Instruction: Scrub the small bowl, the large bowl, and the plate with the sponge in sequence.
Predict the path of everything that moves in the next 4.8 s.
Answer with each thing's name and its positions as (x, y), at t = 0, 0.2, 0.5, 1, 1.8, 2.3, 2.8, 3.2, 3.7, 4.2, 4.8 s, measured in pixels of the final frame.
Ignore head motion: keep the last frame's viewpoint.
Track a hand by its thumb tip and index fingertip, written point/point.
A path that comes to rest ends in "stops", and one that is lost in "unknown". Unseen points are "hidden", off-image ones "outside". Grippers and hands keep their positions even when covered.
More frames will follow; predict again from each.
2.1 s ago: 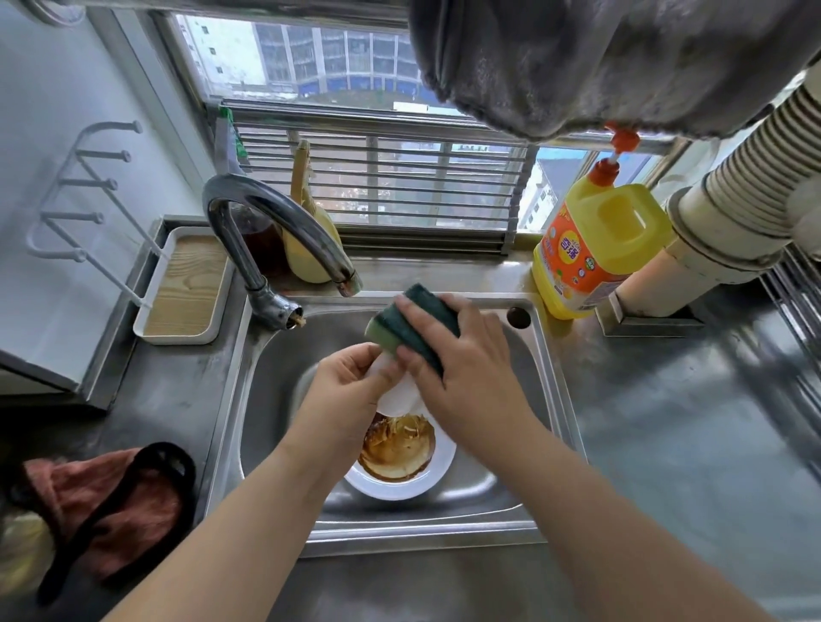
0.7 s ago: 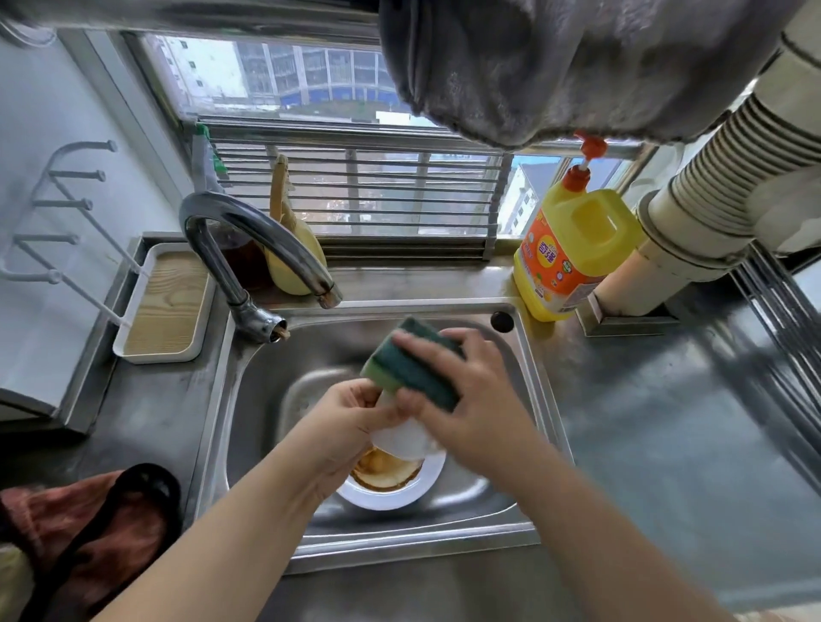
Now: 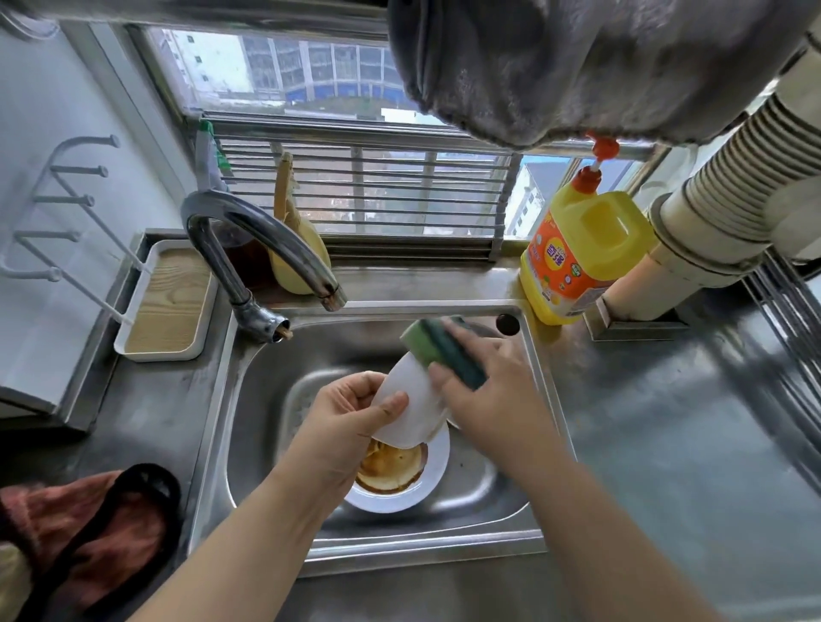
green sponge: (443, 351) (426, 336) (476, 372) (487, 360) (440, 352) (391, 363) (487, 390) (488, 364) (478, 353) (405, 372) (468, 351)
small white bowl: (410, 400) (414, 402) (414, 370) (439, 413) (404, 407) (385, 422) (422, 383) (450, 429) (428, 407) (385, 428) (416, 380)
left hand: (420, 401)/(414, 391) (422, 396)/(419, 387) (389, 379)/(394, 366) (436, 412)/(440, 401) (402, 416)/(395, 401) (390, 394)/(398, 381) (391, 406)/(398, 382) (445, 447)/(455, 419) (420, 434)/(421, 411) (421, 401)/(418, 385) (405, 395)/(406, 380)
right hand: (427, 367)/(436, 315) (416, 346)/(423, 300) (479, 352)/(436, 355) (487, 369)/(469, 317) (427, 359)/(441, 315) (374, 378)/(385, 311) (491, 380)/(456, 367) (486, 370)/(471, 331) (462, 359)/(477, 313) (383, 396)/(399, 325) (462, 338)/(454, 328)

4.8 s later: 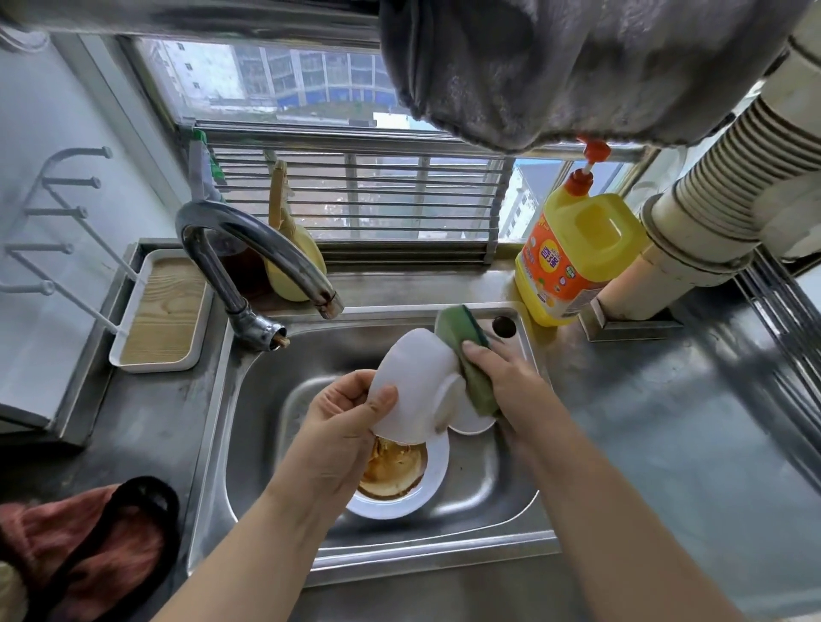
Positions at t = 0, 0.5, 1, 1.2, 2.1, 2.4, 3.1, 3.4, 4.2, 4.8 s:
green sponge: (466, 355) (496, 358) (425, 389) (466, 341) (473, 381) (484, 375) (445, 380) (457, 366) (420, 399) (428, 341)
small white bowl: (414, 386) (441, 404) (416, 441) (425, 395) (409, 379) (426, 408) (402, 398) (407, 397) (370, 383) (383, 391)
left hand: (404, 402)/(404, 387) (417, 403)/(436, 382) (426, 432)/(428, 414) (428, 426)/(415, 404) (382, 394)/(388, 383) (401, 461)/(421, 417) (399, 403)/(397, 389) (379, 389)/(387, 385) (343, 375)/(352, 367) (368, 372)/(380, 364)
right hand: (460, 343)/(451, 333) (502, 357)/(468, 346) (410, 420)/(414, 346) (456, 349)/(467, 306) (473, 372)/(441, 367) (490, 377)/(454, 363) (425, 408)/(445, 338) (440, 390)/(464, 323) (406, 434)/(414, 358) (412, 355)/(444, 292)

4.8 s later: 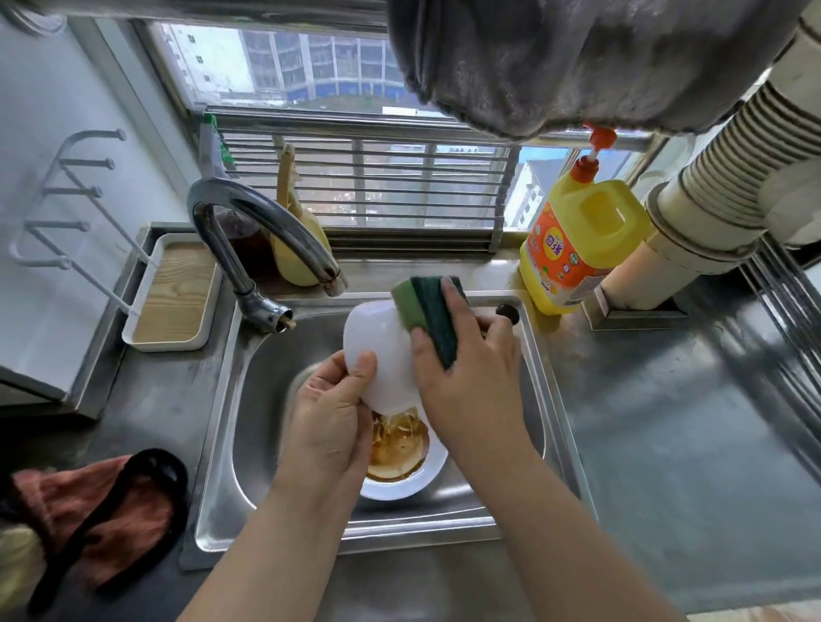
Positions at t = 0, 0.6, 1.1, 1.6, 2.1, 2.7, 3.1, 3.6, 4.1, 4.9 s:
green sponge: (430, 318) (410, 397) (436, 375) (431, 368) (510, 415) (586, 417) (561, 401) (457, 416) (465, 432) (497, 424)
small white bowl: (384, 357) (368, 344) (367, 358) (372, 355) (413, 366) (474, 367) (479, 376) (467, 379) stops
white plate with brown sauce stains: (394, 444) (394, 444) (394, 444) (394, 444) (394, 444) (394, 444) (394, 444) (394, 444) (370, 341) (338, 311)
left hand: (370, 348)/(383, 340) (360, 351)/(368, 348) (336, 354)/(343, 349) (343, 350)/(351, 342) (397, 374)/(402, 374) (445, 416)/(457, 417) (457, 423)/(473, 409) (322, 437)/(313, 422) (331, 438)/(329, 438) (303, 419)/(308, 407)
right hand: (413, 331)/(446, 271) (384, 423)/(423, 345) (421, 382)/(446, 328) (419, 396)/(427, 324) (497, 425)/(508, 381) (566, 419)/(591, 386) (556, 410)/(567, 370) (450, 414)/(456, 385) (457, 431)/(466, 404) (491, 426)/(496, 397)

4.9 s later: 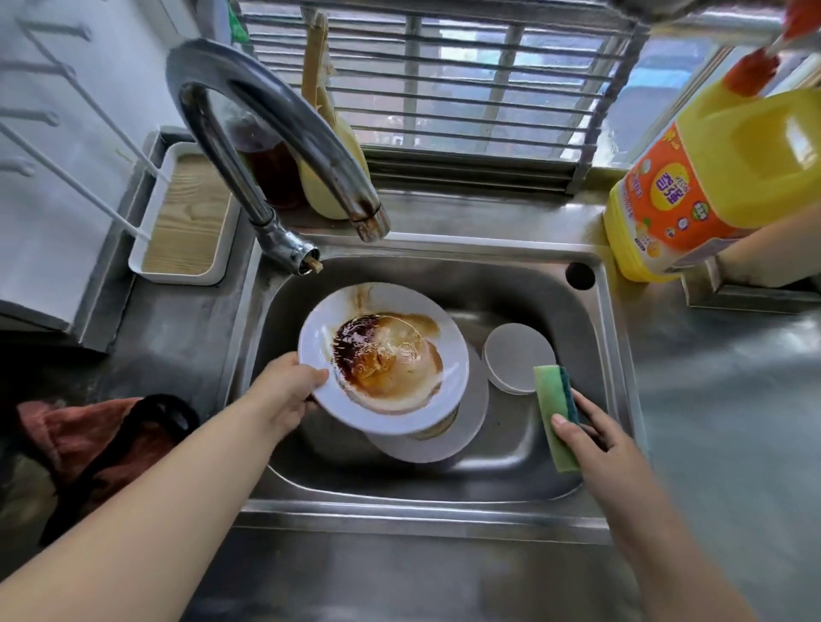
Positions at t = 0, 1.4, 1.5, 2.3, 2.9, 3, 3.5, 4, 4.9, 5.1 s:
green sponge: (557, 414) (507, 432) (468, 434) (408, 330) (428, 385) (467, 330) (425, 317) (399, 389) (484, 394) (426, 423)
white plate with brown sauce stains: (384, 358) (372, 386) (386, 383) (454, 384) (431, 388) (447, 404) (452, 393) (435, 375) (390, 344) (396, 333)
left hand: (327, 374)/(333, 361) (326, 406)/(339, 378) (332, 414)/(342, 376) (395, 437)/(399, 379) (375, 445)/(381, 376) (395, 462)/(401, 390) (397, 448)/(402, 371) (379, 441)/(384, 358) (361, 402)/(340, 324) (355, 391)/(335, 314)
right hand: (549, 416)/(560, 381) (498, 441)/(501, 390) (461, 453)/(461, 392) (410, 348)/(400, 295) (436, 400)/(415, 358) (465, 340)/(458, 292) (420, 331)/(412, 283) (397, 424)/(382, 374) (475, 405)/(467, 360) (425, 461)/(403, 409)

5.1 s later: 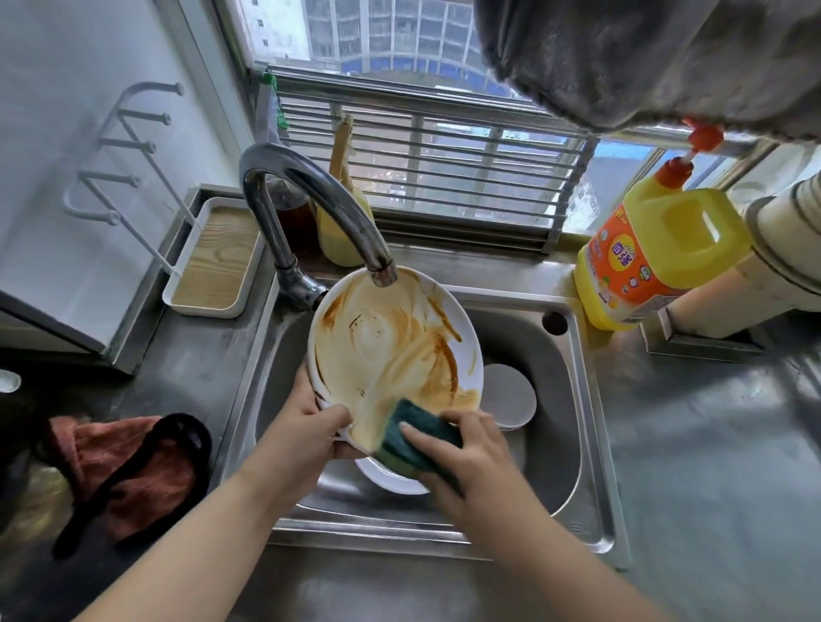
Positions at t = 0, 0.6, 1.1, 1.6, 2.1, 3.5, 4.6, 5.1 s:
green sponge: (418, 442) (475, 413) (429, 425) (406, 453) (447, 437) (471, 413) (444, 430) (467, 428)
white plate with brown sauce stains: (395, 363) (381, 371) (391, 374) (392, 385) (390, 380) (391, 375) (396, 381) (383, 405)
left hand: (359, 412)/(345, 345) (327, 407)/(341, 365) (373, 414)/(362, 363) (345, 412)/(345, 353) (340, 407)/(349, 352) (352, 404)/(352, 356) (336, 391)/(351, 367) (335, 429)/(344, 377)
right hand: (417, 476)/(399, 430) (470, 459)/(467, 393) (423, 478)/(427, 416) (404, 482)/(392, 420) (445, 454)/(428, 413) (462, 422)/(455, 378) (452, 458)/(438, 401) (457, 444)/(444, 404)

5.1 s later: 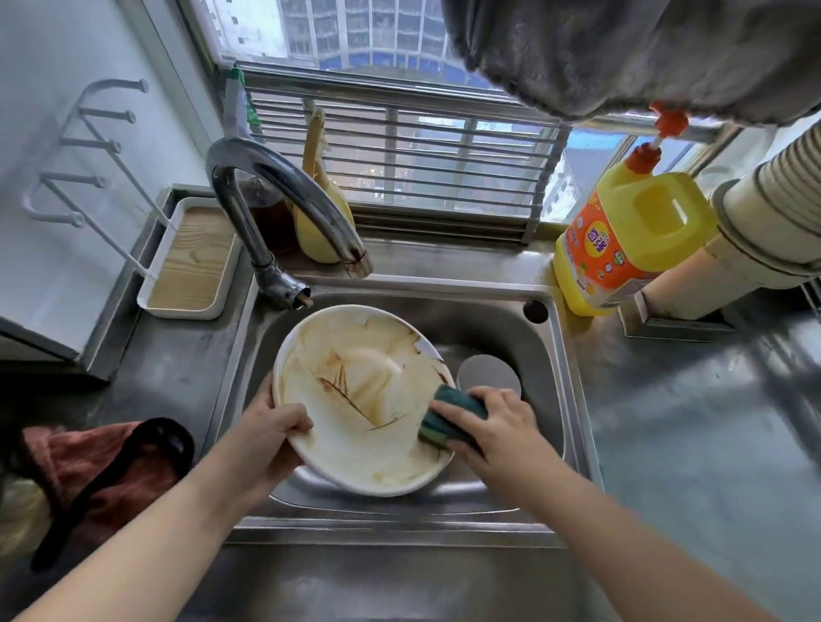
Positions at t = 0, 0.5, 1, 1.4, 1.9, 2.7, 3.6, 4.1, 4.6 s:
green sponge: (450, 418) (444, 421) (442, 339) (396, 351) (418, 328) (498, 420) (437, 439) (481, 393) (451, 454)
white plate with brown sauce stains: (366, 399) (369, 391) (425, 471) (430, 463) (438, 457) (401, 404) (383, 369) (368, 364) (384, 379)
left hand: (318, 426)/(325, 373) (318, 413)/(321, 352) (355, 476)/(386, 398) (374, 445)/(393, 376) (378, 450)/(404, 371) (353, 444)/(355, 362) (353, 416)/(338, 349) (344, 415)/(333, 359) (338, 418)/(354, 383)
right hand: (441, 434)/(428, 395) (429, 438)/(422, 391) (453, 364)/(422, 330) (403, 382)/(375, 341) (422, 355)/(401, 313) (483, 422)/(500, 387) (429, 449)/(435, 392) (468, 413)/(479, 352) (443, 470)/(437, 397)

